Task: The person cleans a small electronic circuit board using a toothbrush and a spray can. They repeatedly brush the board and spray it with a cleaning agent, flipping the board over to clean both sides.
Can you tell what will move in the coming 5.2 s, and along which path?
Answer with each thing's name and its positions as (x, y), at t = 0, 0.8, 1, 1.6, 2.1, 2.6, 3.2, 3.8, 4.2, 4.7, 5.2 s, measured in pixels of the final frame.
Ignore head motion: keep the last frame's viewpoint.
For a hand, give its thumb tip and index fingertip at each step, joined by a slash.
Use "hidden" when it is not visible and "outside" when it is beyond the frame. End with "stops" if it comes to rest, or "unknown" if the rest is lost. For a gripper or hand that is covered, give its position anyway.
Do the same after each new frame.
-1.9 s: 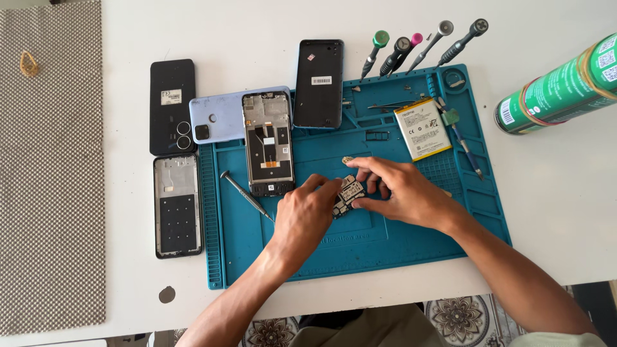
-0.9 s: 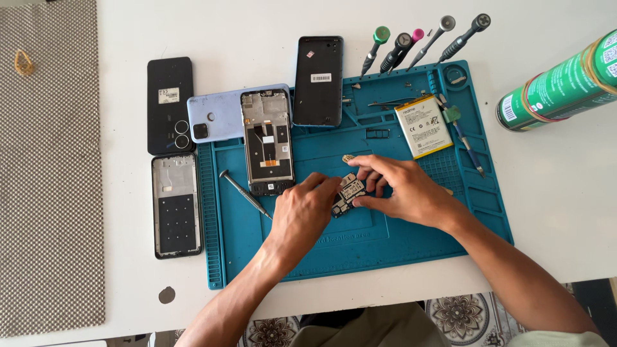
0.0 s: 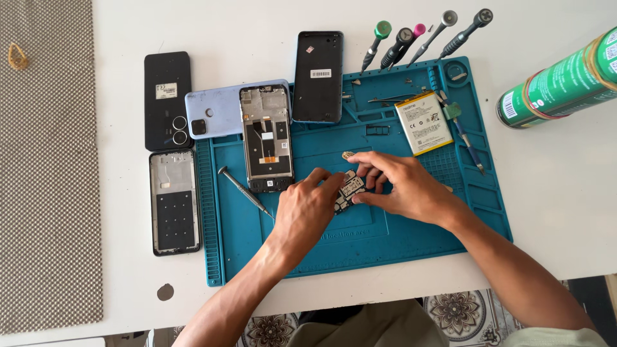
wooden toothbrush: (348, 155) (348, 155) (348, 155) (348, 155) (355, 156) (358, 156) (383, 159) (374, 174) (377, 165) (368, 164) (381, 158)
metal tweezers: hidden (333, 178) (331, 179) (325, 170) (327, 181) (327, 181) (318, 176) (316, 172) (322, 176) (326, 179) (327, 178)
left hand: (332, 191)/(340, 176) (339, 179)/(335, 171) (343, 180)/(340, 171) (328, 172)/(324, 163) (346, 201)/(328, 178) (344, 196)/(330, 182) (338, 182)/(332, 184) (338, 176)/(340, 167) (341, 178)/(344, 170) (345, 180)/(343, 177) (347, 179)/(345, 175)
right hand: (355, 203)/(348, 159) (360, 180)/(354, 164) (355, 181)/(347, 169) (349, 181)/(352, 170) (354, 168)/(352, 162) (355, 168)/(351, 158) (400, 164)/(396, 157) (384, 178)/(386, 175) (358, 185)/(359, 163) (352, 165)/(357, 163) (354, 163)/(363, 170)

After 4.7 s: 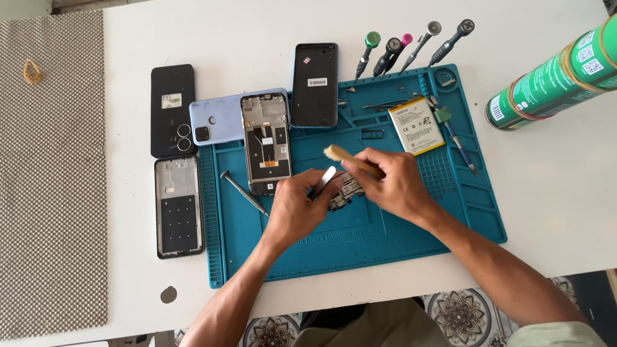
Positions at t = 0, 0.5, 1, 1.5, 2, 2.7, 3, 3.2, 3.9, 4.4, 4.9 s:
wooden toothbrush: (361, 165) (373, 160) (370, 167) (376, 159) (381, 156) (380, 157) (365, 166) (362, 164) (393, 157) stops
metal tweezers: (322, 181) (324, 181) (322, 178) (316, 175) (321, 181) (298, 171) (293, 169) (309, 159) (322, 180) (329, 181) (336, 183)
left hand: (340, 181)/(338, 179) (342, 181)/(341, 178) (344, 178)/(336, 191) (331, 172)/(338, 186) (335, 183)/(342, 174) (326, 170)/(326, 171) (327, 167)/(303, 193) (308, 163)/(317, 162) (326, 184)/(324, 172) (329, 194)/(329, 185) (337, 190)/(335, 180)
right hand: (346, 168)/(352, 166) (349, 166)/(357, 173) (354, 181)/(354, 173) (357, 175)/(353, 162) (359, 171)/(355, 161) (361, 170)/(357, 163) (352, 182)/(355, 173) (351, 177)/(358, 161) (372, 176)/(376, 152) (345, 215)/(346, 178) (348, 179)/(347, 177)

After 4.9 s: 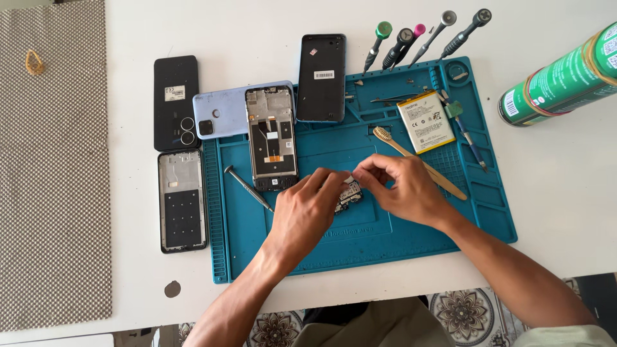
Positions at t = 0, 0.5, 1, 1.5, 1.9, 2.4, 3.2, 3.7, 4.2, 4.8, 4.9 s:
left hand: (345, 188)/(344, 177) (335, 198)/(342, 184) (331, 199)/(342, 183) (334, 201)/(344, 183) (333, 198)/(342, 184) (331, 196)/(345, 184) (327, 190)/(343, 181) (334, 193)/(346, 181) (336, 195)/(345, 183) (333, 193)/(348, 182) (331, 195)/(346, 183)
right hand: (357, 176)/(355, 174) (359, 205)/(348, 170) stops

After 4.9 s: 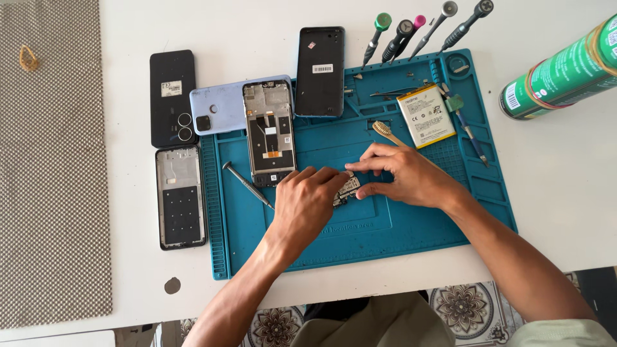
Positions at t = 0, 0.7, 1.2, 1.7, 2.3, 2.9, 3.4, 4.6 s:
small circuit board: (347, 189) (339, 189) (347, 190) (348, 185) (332, 170) (334, 169) (331, 168) (343, 170)
metal tweezers: hidden (328, 159) (331, 175) (327, 173) hidden hidden hidden hidden
left hand: (328, 188)/(343, 176) (321, 169)/(324, 157) (338, 175)/(339, 166) (334, 177)/(334, 164) (333, 191)/(336, 182) (330, 195)/(341, 183) (334, 195)/(346, 180) (351, 182)/(327, 145)
right hand: (360, 199)/(346, 169) (357, 200)/(355, 171) (354, 180)/(347, 157) (381, 168)/(374, 144) (353, 201)/(349, 160) (352, 190)/(337, 155) (351, 191)/(338, 155) (367, 181)/(361, 144)

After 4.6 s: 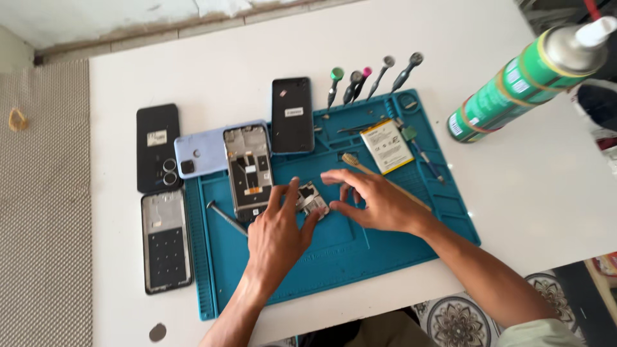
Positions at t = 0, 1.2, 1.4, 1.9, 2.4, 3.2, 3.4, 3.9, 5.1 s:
small circuit board: (311, 200) (285, 183) (285, 186) (286, 182) (314, 212) (311, 204) (309, 204) stops
green spray can: (521, 87) (390, 232) (387, 240) (387, 240) (510, 99) (470, 116) stops
metal tweezers: hidden (260, 194) (261, 198) (261, 195) (298, 207) (301, 202) hidden hidden hidden
left hand: (320, 211)/(295, 180) (286, 186)/(287, 182) (286, 188)/(287, 183) (288, 185)/(289, 182) (315, 211)/(308, 189) (308, 226)/(317, 213) stops
right hand: (334, 209)/(325, 177) (348, 216)/(342, 159) (345, 226)/(328, 173) (346, 229)/(330, 175) (514, 81)/(570, 49) (406, 163)/(420, 137) (339, 216)/(317, 194) (331, 217)/(317, 204) (330, 218)/(315, 206)

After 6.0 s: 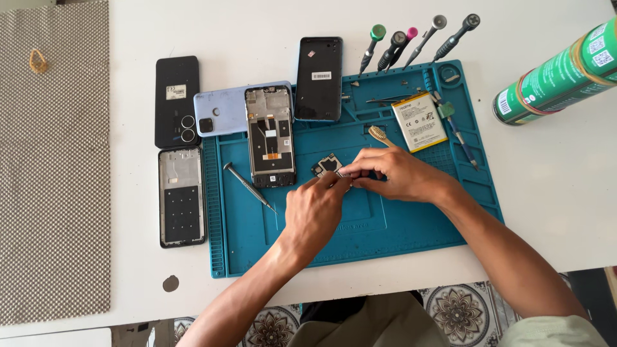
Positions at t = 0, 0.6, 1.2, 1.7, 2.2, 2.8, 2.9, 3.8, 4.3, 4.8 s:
small circuit board: (331, 170) (335, 174) (337, 181) (324, 165) (345, 181) stops
metal tweezers: hidden (337, 176) (313, 165) (301, 160) (310, 175) (325, 180) (325, 180) (327, 183) hidden hidden
left hand: (338, 189)/(346, 179) (343, 179)/(343, 170) (324, 169)/(318, 150) (315, 161)/(308, 147) (310, 178)/(308, 172) (319, 188)/(323, 181) (319, 188)/(323, 181) (321, 187)/(326, 180) stops
right hand: (355, 188)/(340, 173) (357, 183)/(349, 169) (365, 179)/(326, 172) (351, 183)/(322, 153) (344, 199)/(341, 152) (334, 198)/(340, 157) stops

